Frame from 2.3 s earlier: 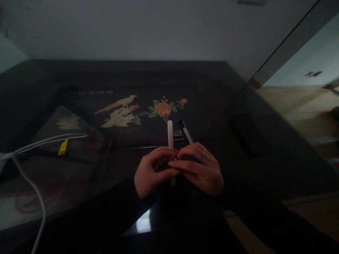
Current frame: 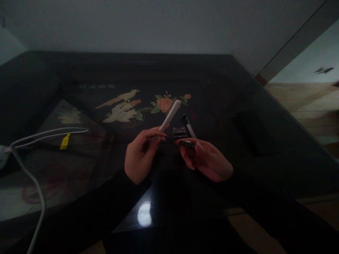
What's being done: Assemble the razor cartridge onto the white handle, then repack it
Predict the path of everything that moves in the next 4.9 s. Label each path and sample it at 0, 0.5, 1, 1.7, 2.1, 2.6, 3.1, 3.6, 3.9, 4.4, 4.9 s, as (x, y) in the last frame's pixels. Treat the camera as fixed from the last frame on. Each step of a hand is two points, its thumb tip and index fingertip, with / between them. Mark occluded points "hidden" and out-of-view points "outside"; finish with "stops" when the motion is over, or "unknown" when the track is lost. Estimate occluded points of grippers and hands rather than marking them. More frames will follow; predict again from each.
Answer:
white toothbrush: (162, 128) (168, 137) (171, 140) (174, 146) (174, 147) (173, 147) (179, 153) (177, 149) (174, 147) (177, 149) (178, 150)
black razor cartridge: (187, 144) (197, 133) (198, 131) (201, 129) (201, 130) (202, 130) (198, 132) (201, 132) (200, 131) (198, 132) (198, 133)
left hand: (160, 140)/(164, 136) (168, 142)/(172, 134) (169, 144)/(175, 143) (177, 153)/(180, 149) (176, 153)/(179, 145) (175, 153)/(177, 143) (178, 159)/(184, 149) (178, 155)/(181, 146) (175, 153)/(176, 136) (179, 159)/(184, 138) (178, 156)/(183, 137)
right hand: (194, 143)/(178, 144) (204, 134)/(190, 134) (204, 131)/(190, 132) (207, 133)/(195, 125) (208, 133)/(195, 127) (208, 134)/(195, 131) (203, 133)/(192, 124) (206, 133)/(192, 131) (207, 132)/(194, 132) (202, 132)/(191, 130) (202, 131)/(193, 138)

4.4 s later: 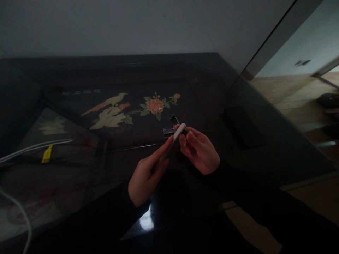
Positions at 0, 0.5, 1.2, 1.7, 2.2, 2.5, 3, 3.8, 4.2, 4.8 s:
white toothbrush: (166, 151) (167, 151) (168, 152) (169, 153) (169, 153) (172, 155) (172, 156) (167, 151) (172, 155) (166, 148)
right hand: (186, 132)/(177, 131) (187, 130)/(180, 138) (186, 132)/(177, 130) (186, 133)/(175, 131) (186, 139)/(177, 132) (187, 146)/(179, 131) (188, 140)/(178, 129) (190, 138)/(181, 133) (188, 135)/(179, 128) (191, 137)/(181, 132)

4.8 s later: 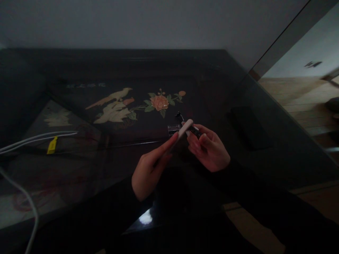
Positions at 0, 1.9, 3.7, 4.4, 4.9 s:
white toothbrush: (172, 145) hidden (175, 150) (178, 152) (180, 153)

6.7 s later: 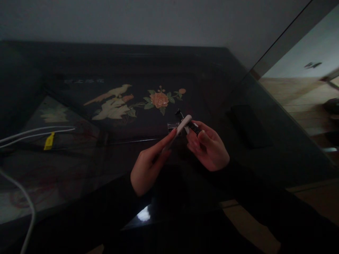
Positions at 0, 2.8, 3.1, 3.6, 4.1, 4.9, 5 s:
white toothbrush: (170, 142) (172, 145) (177, 149) (174, 145) (172, 144) (174, 144) (171, 142)
left hand: (170, 152)/(175, 129) (171, 156)/(178, 133) (175, 162)/(184, 138) (173, 156)/(180, 134) (172, 155)/(177, 132) (172, 154)/(178, 133) (171, 152)/(176, 130)

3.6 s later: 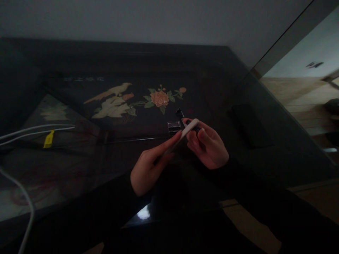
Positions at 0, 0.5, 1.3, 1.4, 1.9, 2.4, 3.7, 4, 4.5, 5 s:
white toothbrush: (174, 144) (172, 142) (174, 143) (171, 141) (174, 144) (177, 145) (174, 144) (170, 141) (179, 148) (164, 138)
black razor cartridge: (193, 127) (194, 127) (194, 127) (195, 127) (194, 127) (192, 125) (193, 127) (195, 128) (194, 126) (202, 121)
left hand: (173, 154)/(180, 132) (172, 153)/(177, 130) (172, 153)/(179, 131) (171, 151)/(176, 129) (173, 157)/(181, 133) (173, 157)/(182, 135) (173, 153)/(180, 132) (170, 151)/(175, 129) (175, 161)/(185, 138) (166, 146)/(167, 130)
right hand: (198, 128)/(185, 122) (197, 129)/(187, 125) (198, 129)/(186, 124) (198, 130)/(188, 124) (198, 129)/(186, 122) (197, 129)/(185, 121) (197, 130)/(185, 123) (197, 132)/(189, 126) (198, 130)/(187, 121) (207, 125)/(194, 117)

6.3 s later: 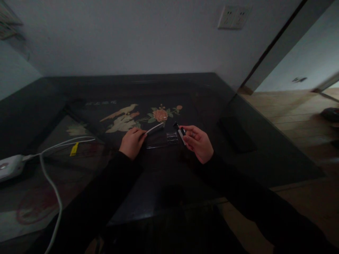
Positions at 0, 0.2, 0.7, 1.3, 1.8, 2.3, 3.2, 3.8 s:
black razor cartridge: (183, 132) (182, 133) (180, 132) (172, 135) stops
left hand: (145, 134)/(147, 133) (147, 134)/(148, 133) (154, 138)/(157, 133) (170, 135)/(171, 135) (172, 135)/(172, 133) (171, 135)/(171, 135) (170, 142)/(171, 131) (170, 143)/(171, 132)
right hand: (181, 137)/(180, 128) (179, 138)/(180, 129) (175, 139)/(178, 126) (169, 142)/(168, 132) (168, 142)/(169, 130) (173, 134)/(172, 135) stops

